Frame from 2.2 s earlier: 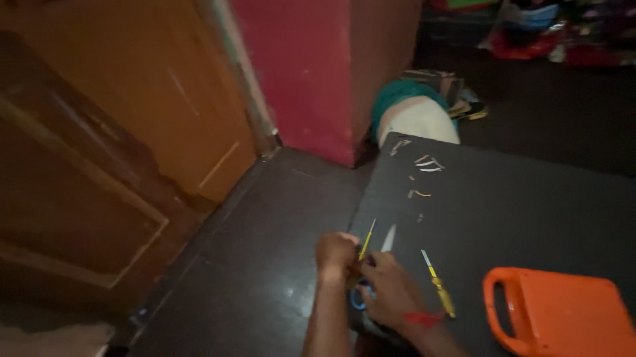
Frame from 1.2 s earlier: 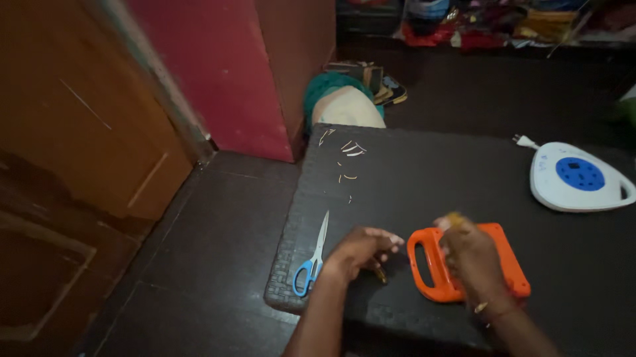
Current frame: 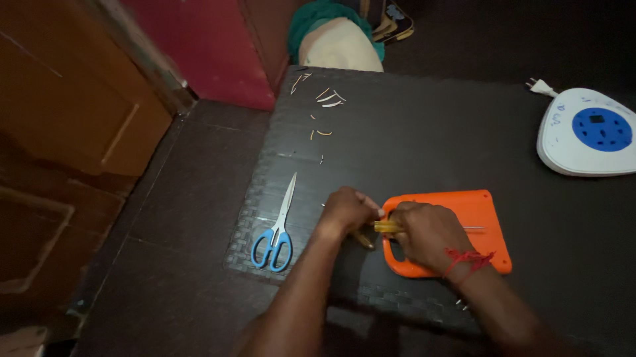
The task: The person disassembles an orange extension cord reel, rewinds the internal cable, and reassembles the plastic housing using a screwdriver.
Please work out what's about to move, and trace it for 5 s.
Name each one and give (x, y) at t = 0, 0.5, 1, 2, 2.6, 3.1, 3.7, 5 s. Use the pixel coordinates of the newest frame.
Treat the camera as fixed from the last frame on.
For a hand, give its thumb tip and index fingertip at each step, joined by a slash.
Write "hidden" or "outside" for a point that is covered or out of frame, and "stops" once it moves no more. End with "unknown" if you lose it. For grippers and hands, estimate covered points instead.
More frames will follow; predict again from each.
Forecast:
large yellow-handled screwdriver: (417, 228) (414, 229) (410, 232) (419, 232) (422, 233) (421, 233) (421, 227) (440, 218)
left hand: (378, 212)/(375, 213) (379, 211)/(378, 212) (380, 209)/(378, 210) (379, 207)/(386, 210) (390, 196)/(393, 208) (384, 202)/(385, 216) (393, 217)/(398, 213) (399, 225)/(402, 216)
right hand: (395, 233)/(399, 232) (398, 235)/(398, 229) (393, 243)/(395, 238) (408, 235)/(412, 231) (398, 233)/(407, 228) (404, 238)/(406, 230) (408, 228)/(409, 226) (420, 221)/(423, 219)

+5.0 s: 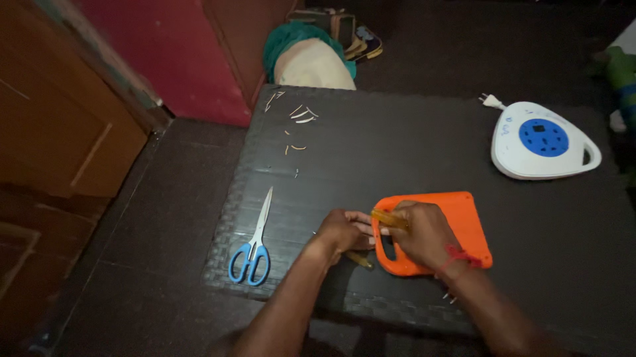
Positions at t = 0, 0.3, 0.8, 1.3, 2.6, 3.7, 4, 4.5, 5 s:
large yellow-handled screwdriver: (407, 225) (403, 229) (397, 233) (399, 232) (399, 235) (424, 205) (409, 209) (401, 211) (392, 219)
right hand: (389, 229)/(392, 227) (393, 233)/(385, 225) (387, 238)/(384, 229) (390, 235)/(392, 234) (388, 238)/(392, 236) (419, 198)/(412, 183) (402, 205)/(396, 181) (390, 214)/(390, 197) (384, 219)/(382, 184)

